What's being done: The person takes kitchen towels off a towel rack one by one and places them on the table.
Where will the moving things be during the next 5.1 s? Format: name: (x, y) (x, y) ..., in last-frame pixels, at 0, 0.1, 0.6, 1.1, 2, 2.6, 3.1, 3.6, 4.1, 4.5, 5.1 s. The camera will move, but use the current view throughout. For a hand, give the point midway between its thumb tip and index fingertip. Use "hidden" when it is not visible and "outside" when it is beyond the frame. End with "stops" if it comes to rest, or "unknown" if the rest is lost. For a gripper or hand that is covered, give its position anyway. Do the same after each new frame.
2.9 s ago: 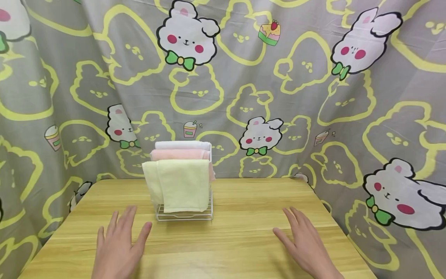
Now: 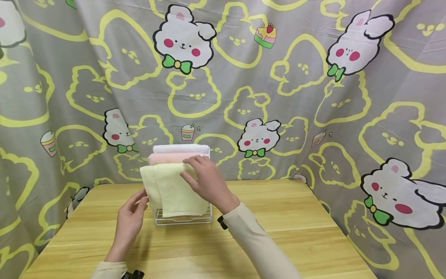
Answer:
pale yellow towel: (178, 188) (178, 188) (177, 189) (176, 190) (175, 189) (173, 184) (171, 184) (170, 185) (171, 192) (173, 198) (174, 203)
right hand: (181, 168) (180, 169) (178, 167) (177, 169) (176, 168) (174, 163) (174, 162) (175, 162) (178, 169) (177, 182) (181, 194)

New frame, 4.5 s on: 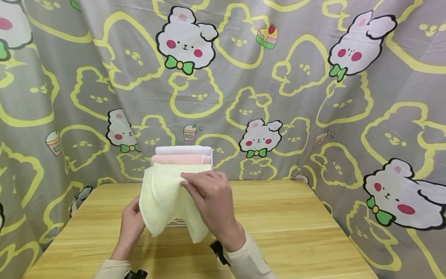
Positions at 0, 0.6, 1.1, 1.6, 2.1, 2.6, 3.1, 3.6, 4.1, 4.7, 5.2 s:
pale yellow towel: (175, 198) (176, 203) (176, 204) (179, 207) (178, 210) (176, 211) (172, 241) (175, 240) (176, 250) (174, 258) (180, 253)
right hand: (179, 181) (183, 193) (182, 199) (182, 203) (180, 208) (178, 208) (178, 211) (179, 214) (176, 224) (172, 231) (182, 222)

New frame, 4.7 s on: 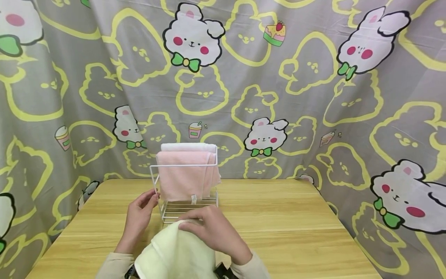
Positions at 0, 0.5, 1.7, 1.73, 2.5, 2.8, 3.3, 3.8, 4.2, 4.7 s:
pale yellow towel: (178, 253) (184, 249) (184, 254) (184, 253) (186, 251) stops
right hand: (176, 226) (186, 218) (183, 229) (184, 228) (192, 224) (200, 222) (200, 217) (198, 201) (198, 182) (198, 160)

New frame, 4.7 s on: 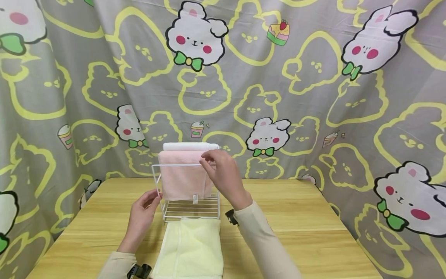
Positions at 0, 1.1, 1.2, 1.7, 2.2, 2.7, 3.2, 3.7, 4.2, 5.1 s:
pink towel: (188, 174) (188, 174) (188, 174) (189, 175) (188, 175) (188, 168) (187, 164) (186, 157) (188, 147) (198, 155)
right hand: (200, 160) (191, 151) (190, 152) (190, 154) (190, 153) (190, 144) (190, 136) (193, 131) (200, 124) (215, 145)

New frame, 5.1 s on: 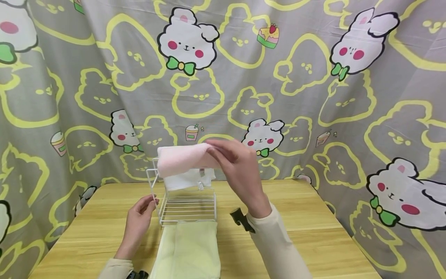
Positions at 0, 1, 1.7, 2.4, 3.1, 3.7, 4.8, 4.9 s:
pink towel: (190, 158) (209, 186) (234, 222) (245, 249) stops
right hand: (207, 147) (229, 181) (241, 201) (250, 225) (247, 221) (249, 220) (254, 212) (254, 211)

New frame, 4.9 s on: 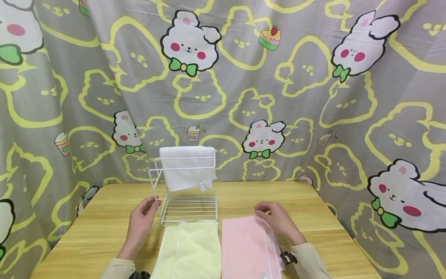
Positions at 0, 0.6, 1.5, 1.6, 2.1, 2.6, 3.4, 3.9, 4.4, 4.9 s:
white towel: (188, 167) (188, 167) (188, 167) (188, 167) (188, 167) (188, 167) (188, 167) (187, 168) (189, 163) (188, 158)
right hand: (255, 212) (253, 195) (232, 168) (228, 166) (212, 154) (197, 144) (188, 147) (190, 150) (191, 144) (193, 136)

